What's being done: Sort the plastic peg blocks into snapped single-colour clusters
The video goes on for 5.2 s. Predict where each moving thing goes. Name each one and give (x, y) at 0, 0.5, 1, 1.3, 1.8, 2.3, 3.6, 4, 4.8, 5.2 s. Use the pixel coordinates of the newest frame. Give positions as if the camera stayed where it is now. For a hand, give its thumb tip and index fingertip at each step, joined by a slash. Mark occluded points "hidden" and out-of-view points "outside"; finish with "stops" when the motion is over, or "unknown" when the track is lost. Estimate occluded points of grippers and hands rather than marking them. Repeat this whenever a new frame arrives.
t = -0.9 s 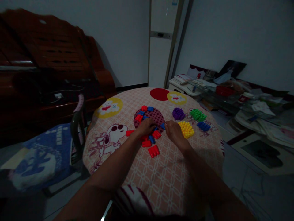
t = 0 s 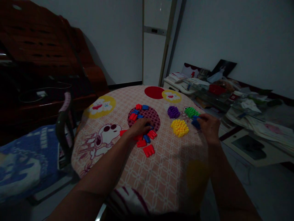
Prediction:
blue peg block: (151, 128) (152, 127) (158, 123) (161, 128) (190, 125) (200, 127) hidden hidden hidden hidden
blue peg block: (147, 139) (147, 139) (147, 139) (147, 139) (147, 139) (147, 139) (164, 131) (179, 130) (201, 128) hidden
left hand: (151, 128)/(152, 128) (151, 127)/(153, 127) (157, 122)/(157, 120) (161, 126)/(158, 123) (159, 124)/(159, 121) (151, 122)/(153, 120) (161, 134)/(162, 131) (160, 127)/(160, 126) (148, 118)/(149, 116) (138, 118)/(141, 115)
right hand: (197, 118)/(196, 117) (196, 124)/(194, 123) (183, 123)/(181, 124) (163, 128)/(161, 126) (190, 126)/(189, 125) (199, 127)/(199, 126) (168, 132)/(166, 130) unknown

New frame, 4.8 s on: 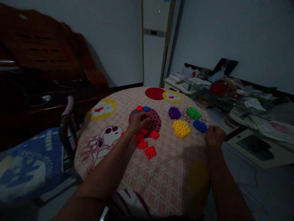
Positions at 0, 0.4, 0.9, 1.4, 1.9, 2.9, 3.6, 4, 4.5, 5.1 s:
blue peg block: (141, 119) (141, 119) (146, 119) (167, 128) (202, 126) hidden hidden hidden hidden hidden
blue peg block: (135, 113) (135, 113) (135, 113) (135, 113) (135, 113) (135, 113) (144, 116) (165, 134) (203, 131) (203, 132)
left hand: (149, 120)/(150, 118) (139, 120)/(142, 116) (146, 121)/(147, 119) (168, 131)/(164, 126) (166, 128)/(166, 123) (154, 122)/(156, 120) (143, 115)/(143, 113) (167, 131)/(164, 131) (168, 128)/(166, 128) (167, 129)/(165, 128)
right hand: (210, 126)/(207, 129) (189, 124)/(188, 128) (169, 131)/(168, 133) (168, 132)/(167, 131) (200, 127)/(201, 125) (196, 127)/(195, 128) (191, 131)/(190, 131) (165, 138)/(161, 133) (202, 132)/(201, 130) (202, 131)/(204, 131)

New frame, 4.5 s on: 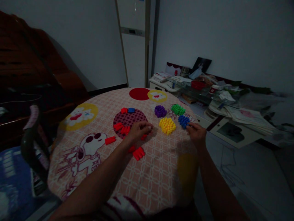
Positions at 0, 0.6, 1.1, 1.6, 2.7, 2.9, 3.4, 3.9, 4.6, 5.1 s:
blue peg block: (131, 110) (131, 110) (131, 110) hidden (165, 139) (182, 130) (193, 121) (189, 123) (188, 124) hidden
left hand: (154, 128)/(153, 128) (153, 128)/(152, 128) (151, 128)/(151, 128) (131, 114)/(134, 110) (165, 137)/(165, 137) (164, 138)/(166, 136) (164, 141)/(166, 140) (164, 141)/(166, 141) (148, 132)/(153, 130) (141, 138)/(144, 135)
right hand: (186, 126)/(186, 124) (187, 125)/(188, 125) (184, 128)/(188, 129) (185, 128)/(188, 132) (167, 139)/(166, 136) (184, 132)/(184, 128) (194, 122)/(193, 120) (193, 123)/(190, 121) (164, 139)/(164, 144) (163, 140)/(162, 142)

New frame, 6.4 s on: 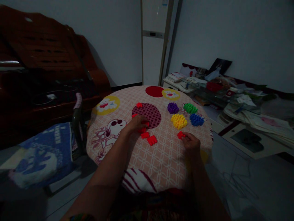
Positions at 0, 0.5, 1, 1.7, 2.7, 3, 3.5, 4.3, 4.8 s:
red peg block: (143, 130) (146, 126) (171, 134) (176, 139) (182, 137) stops
red peg block: (140, 105) (140, 105) (140, 105) (140, 105) (140, 105) (140, 105) (140, 106) (156, 125) (176, 135)
left hand: (147, 125)/(148, 124) (148, 126)/(149, 124) (174, 137)/(175, 131) (174, 136)/(173, 130) (155, 118)/(155, 117) (145, 113)/(147, 112) (141, 108)/(141, 102) (154, 127)/(155, 124) (175, 137)/(176, 138)
right hand: (182, 137)/(181, 134) (185, 136)/(187, 134) (173, 138)/(172, 134) (177, 139)/(177, 140) (185, 133)/(185, 134) (187, 132)/(185, 137) (187, 132)/(185, 137) (188, 132)/(186, 136) (179, 136)/(177, 133)

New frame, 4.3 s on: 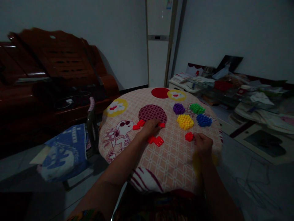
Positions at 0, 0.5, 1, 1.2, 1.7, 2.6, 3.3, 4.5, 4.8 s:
red peg block: (162, 125) (182, 136) (197, 133) (194, 134) (193, 135) hidden hidden hidden hidden
red peg block: (141, 123) (141, 123) (141, 123) (141, 123) (149, 122) (157, 121) (200, 131) (196, 135) (196, 135)
left hand: (160, 127)/(161, 125) (181, 137)/(182, 139) (172, 128)/(173, 124) (171, 128)/(172, 124) (147, 118)/(148, 114) (160, 125)/(159, 118) (171, 128)/(172, 124) (152, 124)/(152, 122) (151, 130)/(149, 127)
right hand: (195, 133)/(192, 137) (185, 137)/(183, 134) (202, 131)/(200, 132) (197, 132)/(194, 134) (198, 134)/(194, 133) (191, 134)/(189, 134) (202, 132)/(201, 127) (204, 138)/(201, 130) (205, 136)/(203, 130)

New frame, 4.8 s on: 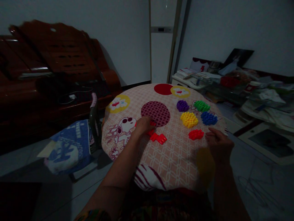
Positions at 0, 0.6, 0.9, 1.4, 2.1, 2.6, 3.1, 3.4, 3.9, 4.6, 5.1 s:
red peg block: (153, 124) (177, 133) (192, 133) (202, 139) (212, 135) (212, 135) (203, 139) (200, 138) (199, 137) (199, 138) hidden
red peg block: hidden hidden hidden (187, 136) (188, 135) (193, 134) stops
red peg block: (139, 124) (139, 124) (139, 124) (139, 124) (139, 124) (139, 124) (139, 124) (139, 124) (139, 124) (153, 123) (166, 122)
left hand: (153, 127)/(152, 124) (179, 135)/(178, 133) (179, 132)/(179, 127) (176, 128)/(176, 124) (188, 138)/(187, 134) (191, 137)/(194, 131) (189, 137)/(193, 131) (190, 138)/(193, 131) (190, 138)/(193, 131) (146, 120)/(148, 115) (165, 125)/(164, 124)
right hand: (210, 135)/(208, 129) (181, 135)/(178, 132) (197, 136)/(195, 134) (207, 141)/(202, 139) (216, 138)/(213, 136) (217, 138)/(214, 136) (209, 141)/(204, 139) (206, 140)/(203, 138) (198, 141)/(202, 142) (208, 136)/(209, 140) (197, 136)/(196, 137)

